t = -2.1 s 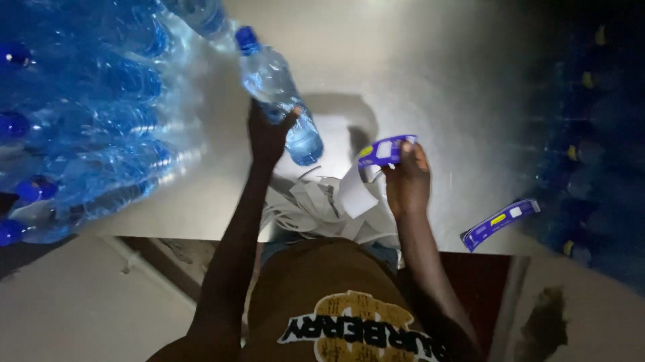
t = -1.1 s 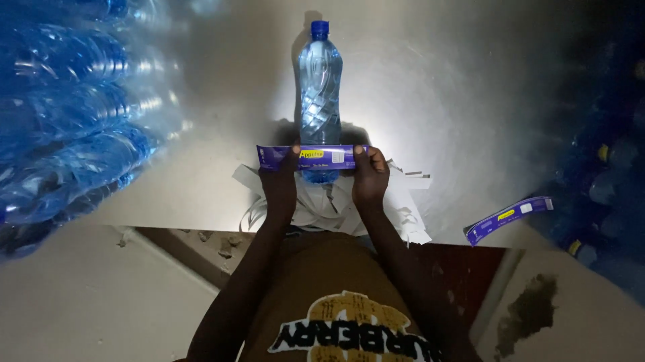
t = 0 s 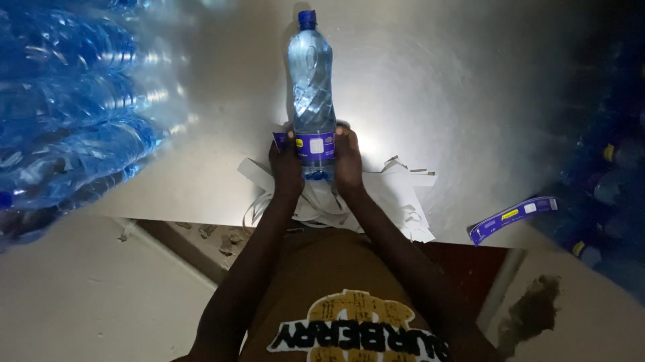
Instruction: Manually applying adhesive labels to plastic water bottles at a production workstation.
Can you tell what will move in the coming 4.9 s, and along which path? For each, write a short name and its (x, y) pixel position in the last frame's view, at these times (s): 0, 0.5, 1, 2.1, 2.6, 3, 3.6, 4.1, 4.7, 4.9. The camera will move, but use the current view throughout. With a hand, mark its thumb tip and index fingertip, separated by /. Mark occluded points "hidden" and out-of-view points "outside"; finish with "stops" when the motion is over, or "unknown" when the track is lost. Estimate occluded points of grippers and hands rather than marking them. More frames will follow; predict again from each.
clear blue-capped water bottle: (313, 96) (309, 103) (372, 136) (598, 276) (606, 254) (628, 273) (633, 284) stops
purple adhesive label: (303, 146) (297, 143) (345, 180) (555, 213) (564, 229) (570, 240) (579, 259) stops
purple adhesive label: hidden hidden hidden hidden hidden (495, 210) (500, 220) (436, 225) (425, 266) (428, 246)
left hand: (295, 128)/(296, 127) (288, 132)/(289, 136) (321, 159)/(330, 147) (331, 157)/(336, 145) (329, 168)/(334, 161) (331, 164)/(335, 157) (307, 155)/(323, 157) (432, 214)/(448, 205) (430, 251)/(428, 249) (419, 219)/(420, 219)
right hand: (336, 124)/(331, 127) (325, 99)/(328, 88) (413, 113)/(347, 94) (594, 256)/(603, 269) (610, 229)/(619, 262) (568, 212)/(597, 240) (510, 210)/(516, 214) (433, 225)/(427, 205) (456, 259)/(448, 250) (430, 267)/(452, 244)

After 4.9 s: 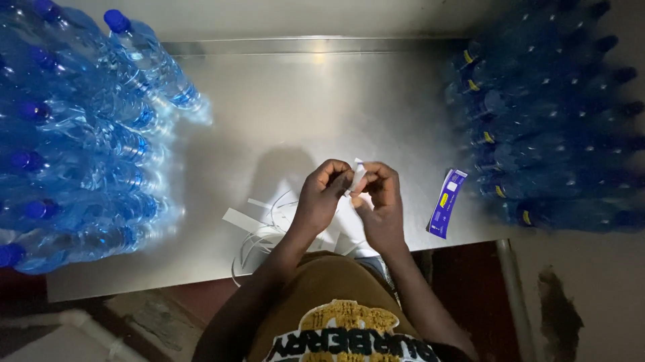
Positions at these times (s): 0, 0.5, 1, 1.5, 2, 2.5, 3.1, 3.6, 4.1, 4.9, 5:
clear blue-capped water bottle: (155, 62) (155, 62) (155, 62) (155, 62) (155, 62) (162, 76) (282, 150) stops
purple adhesive label: (356, 181) (215, 140) (326, 191) (358, 168) (466, 135) (335, 175) (295, 162) (283, 190) (287, 186) (284, 187) (280, 186)
left hand: (348, 174)/(351, 177) (187, 137)/(185, 139) (321, 178)/(319, 167) (278, 154)/(279, 157) (261, 159)/(245, 142) (187, 87)/(134, 79) (267, 154)/(273, 159) (274, 180)/(268, 183) (276, 165)/(272, 173) (272, 168)/(271, 175) (267, 170)/(267, 177)
right hand: (359, 189)/(370, 172) (341, 220)/(348, 207) (324, 176)/(320, 170) (398, 157)/(394, 157) (457, 171)/(451, 167) (350, 182)/(354, 169) (327, 147)/(325, 150) (314, 169)/(312, 177) (322, 169)/(322, 177) (304, 159)/(303, 166) (300, 158)/(299, 163)

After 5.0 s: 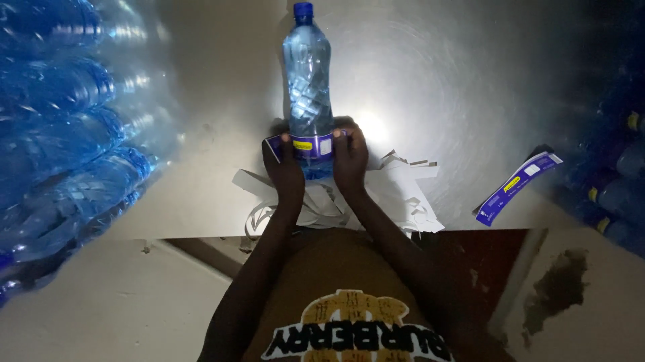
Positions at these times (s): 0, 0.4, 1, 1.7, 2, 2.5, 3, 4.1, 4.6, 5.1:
clear blue-capped water bottle: (309, 93) (290, 102) (322, 128) (443, 232) (556, 278) outside (627, 258) stops
purple adhesive label: (303, 147) (284, 152) (314, 198) (414, 271) (529, 262) (590, 227) (577, 248) stops
purple adhesive label: hidden hidden hidden hidden hidden (511, 174) (507, 173) (525, 194) (365, 198) (365, 262)
left hand: (287, 130)/(287, 134) (276, 138)/(279, 137) (284, 169)/(283, 163) (408, 224)/(404, 211) (369, 175)/(372, 168) (323, 169)/(326, 163) (320, 174)/(324, 168) (341, 169)/(342, 160) (360, 206)/(362, 196) (361, 261)/(356, 252)
right hand: (335, 123)/(333, 126) (308, 166)/(307, 132) (334, 122)/(312, 117) (483, 228)/(462, 194) (555, 270)/(574, 273) (636, 211)/outside (468, 190)/(484, 193) (490, 208)/(495, 204) (393, 244)/(394, 222) (395, 267)/(394, 270)

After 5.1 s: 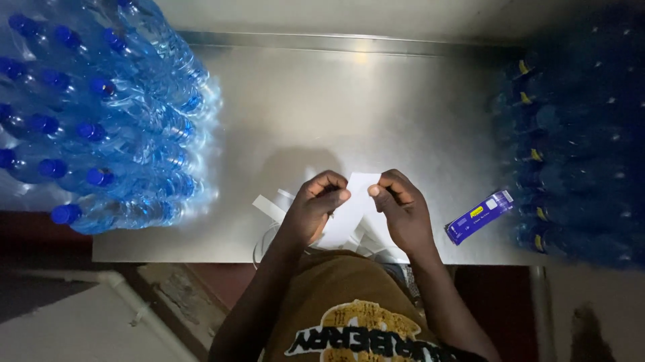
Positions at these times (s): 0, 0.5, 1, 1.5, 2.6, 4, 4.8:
clear blue-capped water bottle: hidden hidden hidden hidden hidden (266, 134) (303, 138)
purple adhesive label: (353, 203) (348, 208) (319, 169) (324, 171) (579, 118) (348, 162) (303, 172)
white backing paper strip: hidden (358, 198) (355, 182) (369, 197) (372, 201) hidden hidden
left hand: (349, 193)/(346, 191) (353, 196)/(348, 196) (297, 170)/(293, 174) (314, 173)/(305, 167) (329, 209)/(332, 210) (283, 141)/(258, 140) (294, 167)/(291, 176)
right hand: (371, 184)/(373, 196) (371, 186)/(363, 190) (376, 182)/(379, 173) (359, 201)/(359, 179) (554, 175)/(560, 169) (390, 163)/(391, 162) (330, 157)/(329, 162)

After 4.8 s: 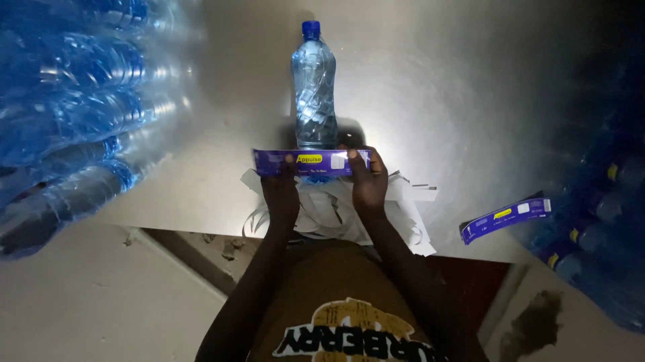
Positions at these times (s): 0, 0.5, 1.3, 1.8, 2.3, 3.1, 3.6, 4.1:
clear blue-capped water bottle: (314, 103) (314, 103) (307, 104) (285, 111) (288, 136) (472, 354) outside outside
purple adhesive label: (310, 162) (314, 156) (304, 154) (282, 159) (293, 177) (406, 341) outside outside
left hand: (299, 152)/(294, 156) (303, 147)/(294, 160) (290, 137)/(287, 142) (279, 151)/(282, 146) (282, 160)/(273, 162) (401, 245)/(402, 251) (340, 184)/(345, 185) (259, 188)/(268, 189)
right hand: (350, 149)/(348, 151) (355, 141)/(354, 150) (331, 135)/(335, 138) (294, 169)/(298, 133) (300, 108)/(296, 103) (486, 269)/(438, 208) (584, 265)/(608, 271) outside

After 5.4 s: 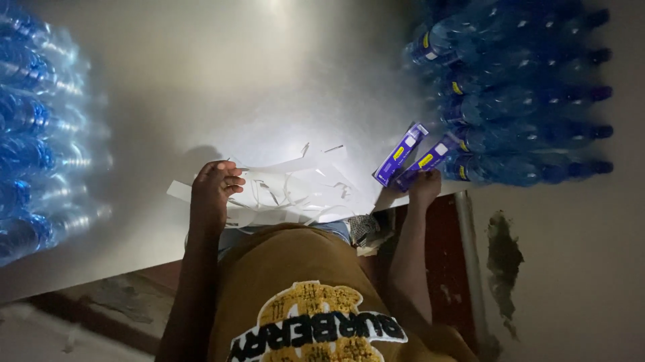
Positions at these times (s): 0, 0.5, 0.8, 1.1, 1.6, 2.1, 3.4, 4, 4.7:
clear blue-capped water bottle: outside outside outside outside outside outside outside (40, 217) (224, 91)
purple adhesive label: (427, 162) (333, 150) (316, 146) (315, 163) (257, 136) (218, 144) (401, 76) (323, 129) (235, 96)
white backing paper strip: hidden hidden hidden (326, 152) (311, 142) (311, 159) (317, 159) (317, 159) hidden
left hand: (222, 164)/(233, 166) (327, 136)/(333, 125) (310, 143)/(307, 136) (309, 155)/(311, 155) (234, 130)/(236, 133) (191, 130)/(176, 124) (183, 202)/(172, 200) (83, 196)/(58, 203) (236, 115)/(225, 107)
right hand: (423, 171)/(424, 170) (344, 177)/(332, 160) (344, 153)/(337, 137) (330, 145)/(329, 146) (309, 145)/(319, 127) (279, 177)/(280, 144) (419, 120)/(421, 97) (368, 121)/(371, 124) (280, 84)/(281, 92)

